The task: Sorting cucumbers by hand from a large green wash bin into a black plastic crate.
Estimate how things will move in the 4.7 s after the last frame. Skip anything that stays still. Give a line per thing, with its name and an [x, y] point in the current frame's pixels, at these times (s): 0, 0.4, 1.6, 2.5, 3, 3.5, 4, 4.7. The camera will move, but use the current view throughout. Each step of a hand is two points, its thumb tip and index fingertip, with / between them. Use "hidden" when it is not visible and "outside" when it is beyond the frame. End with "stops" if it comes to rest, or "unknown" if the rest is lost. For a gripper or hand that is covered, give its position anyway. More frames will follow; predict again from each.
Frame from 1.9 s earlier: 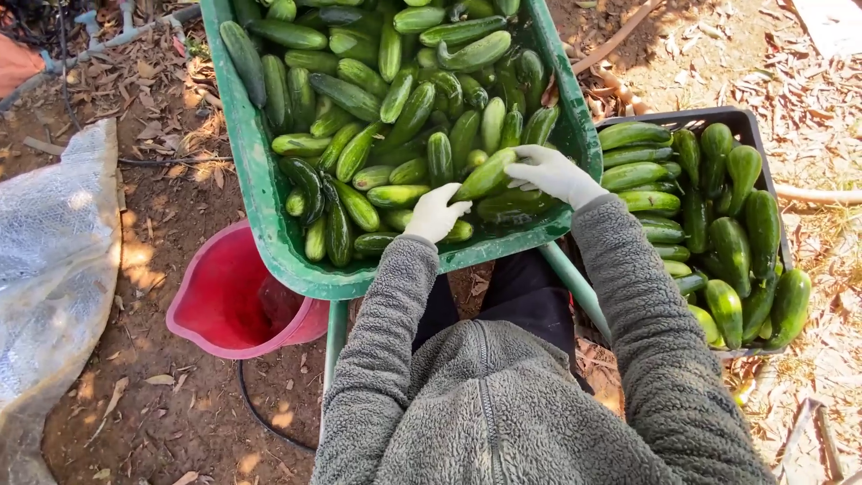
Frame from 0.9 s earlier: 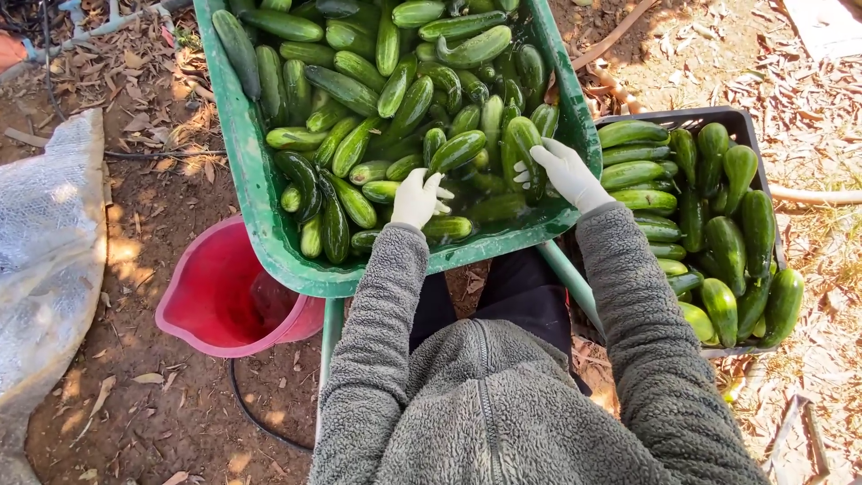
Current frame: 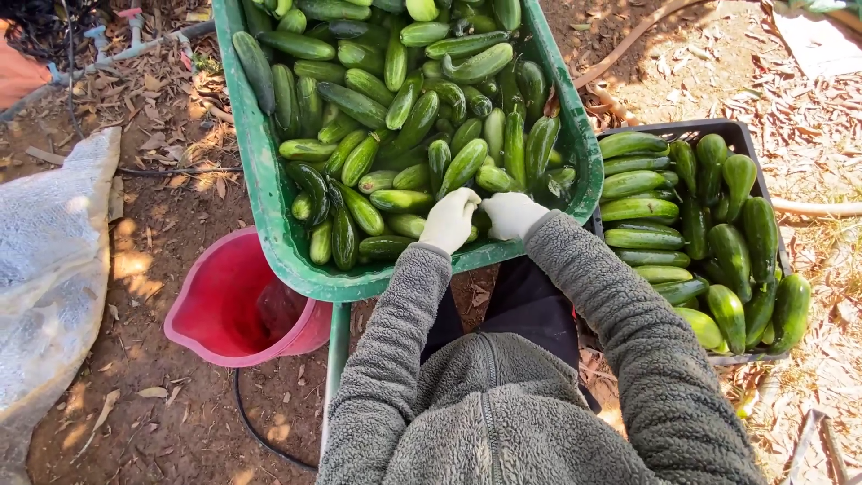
green cucumber: [482, 216] [493, 208] [515, 168] [686, 220] [666, 217] [638, 211] stops
left hand: [469, 204]/[477, 200] [483, 225]/[481, 194] [496, 188]/[497, 202] [467, 222]/[463, 196] [439, 228]/[437, 198] [433, 226]/[433, 201] [434, 226]/[429, 201] [428, 231]/[424, 205]
right hand: [488, 233]/[489, 214] [490, 194]/[489, 192] [488, 186]/[498, 177] [656, 200]/[682, 224] [640, 207]/[696, 229] [583, 174]/[609, 165] [593, 176]/[608, 161] [590, 181]/[607, 166]

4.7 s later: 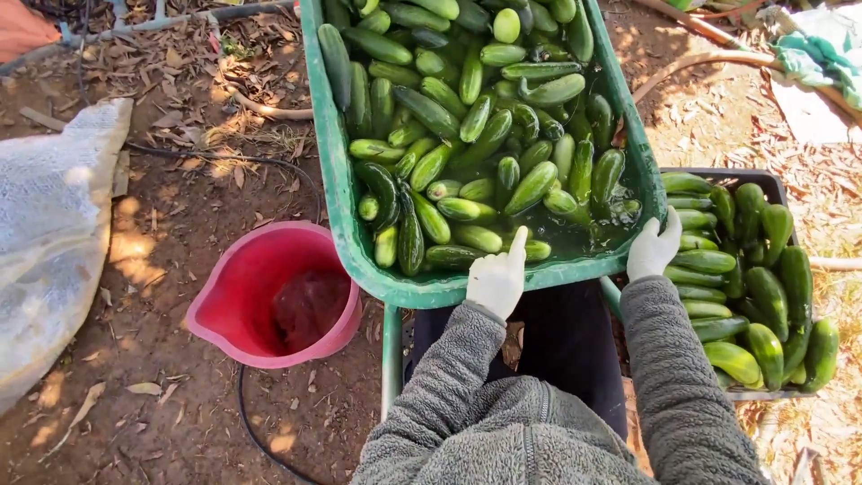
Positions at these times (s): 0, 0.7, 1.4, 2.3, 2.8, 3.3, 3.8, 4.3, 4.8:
long dark green cucumber: [427, 110] [427, 110] [427, 110] [427, 110] [416, 112] [450, 123] [520, 187] [481, 163] [463, 155]
left hand: [522, 254]/[525, 228] [528, 247]/[533, 219] [525, 247]/[529, 220] [513, 240]/[515, 226] [509, 244]/[509, 239] [514, 240]/[510, 233] [503, 226]/[491, 194] [443, 190]/[437, 182] [443, 163]/[438, 152]
right hand: [653, 219]/[671, 207] [656, 220]/[671, 207] [661, 216]/[675, 207] [438, 121]/[428, 100] [428, 139]/[442, 114] [458, 124]/[451, 111] [535, 199]/[527, 172] [489, 146]/[493, 141] [469, 155]/[491, 150]

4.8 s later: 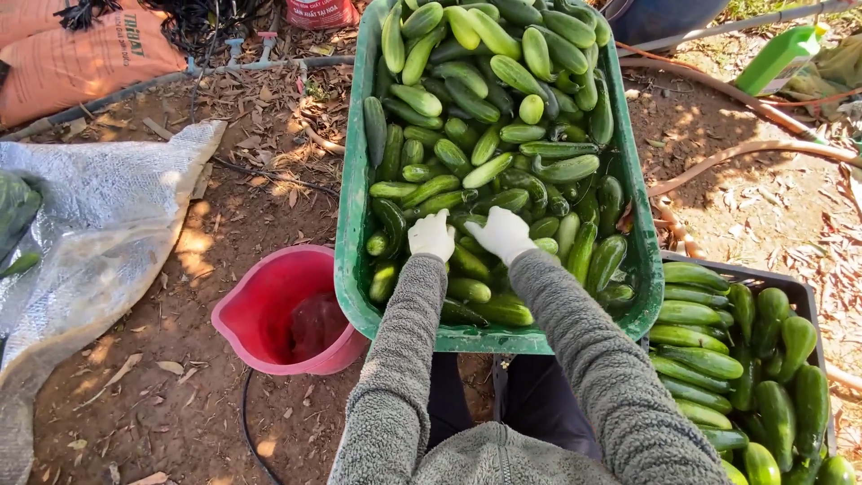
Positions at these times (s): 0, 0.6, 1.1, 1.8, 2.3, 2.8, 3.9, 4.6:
long dark green cucumber: [467, 222] [466, 225] [472, 229] [474, 257] [471, 243] [488, 238] [486, 239] [475, 220]
left hand: [449, 227]/[448, 215] [457, 229]/[449, 219] [496, 257]/[453, 224] [475, 257]/[469, 247] [453, 240]/[443, 232] [475, 232]/[467, 213] [461, 220]/[462, 211] [498, 222]/[468, 221]
right hand: [466, 226]/[491, 223] [474, 212]/[488, 230] [465, 230]/[481, 231] [471, 220]/[485, 224] [493, 229]/[501, 227] [489, 253]/[505, 240] [494, 255]/[504, 243] [479, 254]/[493, 232]

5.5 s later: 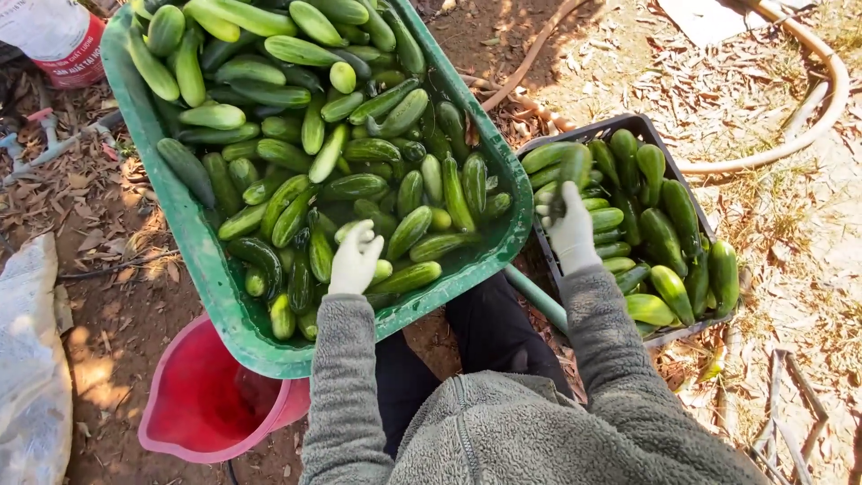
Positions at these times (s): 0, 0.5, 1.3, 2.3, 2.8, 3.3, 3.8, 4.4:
left hand: [381, 238]/[371, 224] [342, 277]/[328, 260] [361, 304]/[345, 290] [401, 286]/[392, 260] [403, 287]/[393, 262] [402, 289]/[392, 267] [398, 284]/[381, 260] [394, 281]/[381, 258]
right hand: [569, 181]/[552, 189] [535, 159]/[537, 171] [407, 293]/[411, 266] [400, 252]/[409, 250] [405, 277]/[410, 255] [403, 243]/[431, 248] [420, 249]/[417, 242] [403, 260]/[417, 248]

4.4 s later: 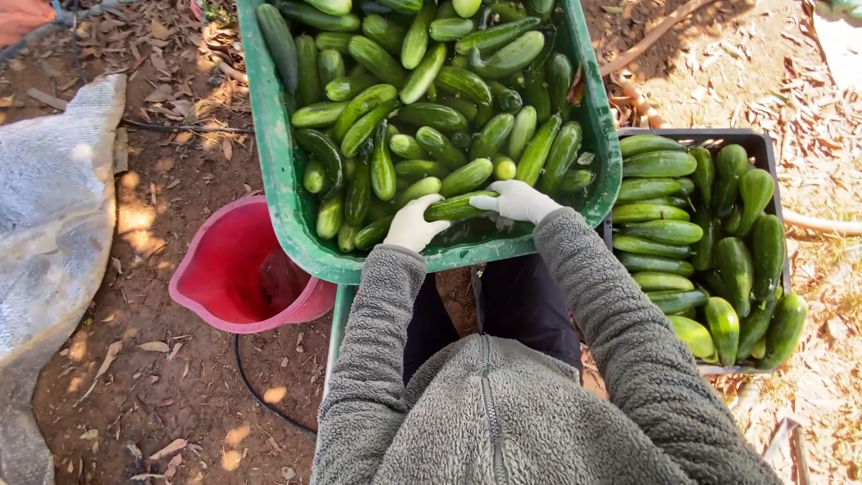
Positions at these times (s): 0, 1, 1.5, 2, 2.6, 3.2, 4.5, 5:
slender green cucumber: [461, 206] [464, 201] [680, 162] [666, 203] [660, 196] [671, 198] stops
left hand: [450, 222]/[443, 196] [449, 221]/[443, 196] [437, 211]/[439, 201] [440, 210]/[440, 198] [442, 209]/[442, 197] [424, 196]/[426, 180] [437, 235]/[440, 207] [441, 218]/[443, 201]
right hand: [469, 204]/[483, 198] [475, 213]/[490, 187] [677, 187]/[701, 158] [682, 219]/[692, 183] [674, 213]/[674, 178] [524, 192]/[512, 176] [433, 226]/[443, 208] [451, 200]/[456, 199]

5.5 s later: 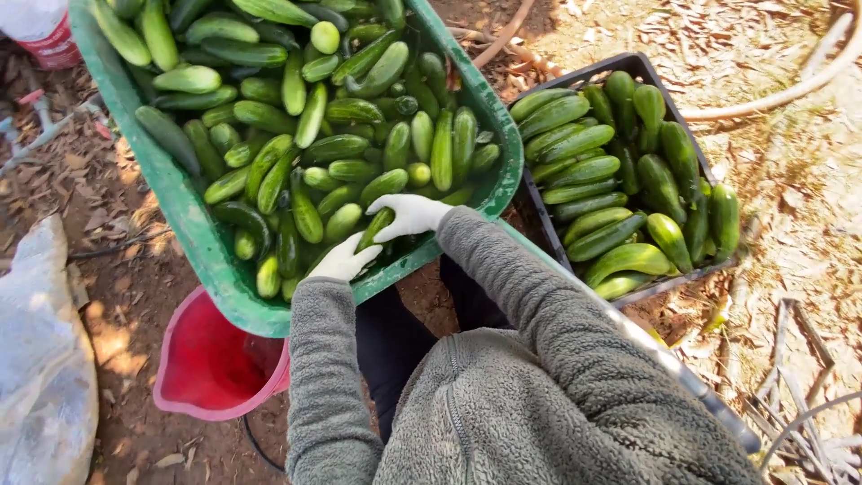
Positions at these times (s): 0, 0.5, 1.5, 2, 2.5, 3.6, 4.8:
left hand: [384, 248]/[372, 233] [377, 253]/[363, 226] [364, 258]/[358, 234] [355, 242]/[355, 240] [370, 252]/[362, 238] [382, 244]/[379, 239] [377, 244]/[373, 224]
right hand: [374, 243]/[370, 208] [363, 202]/[380, 211] [389, 235]/[365, 214] [394, 199]/[391, 183] [586, 156]/[604, 157] [576, 153]/[578, 152] [463, 83]/[442, 57]

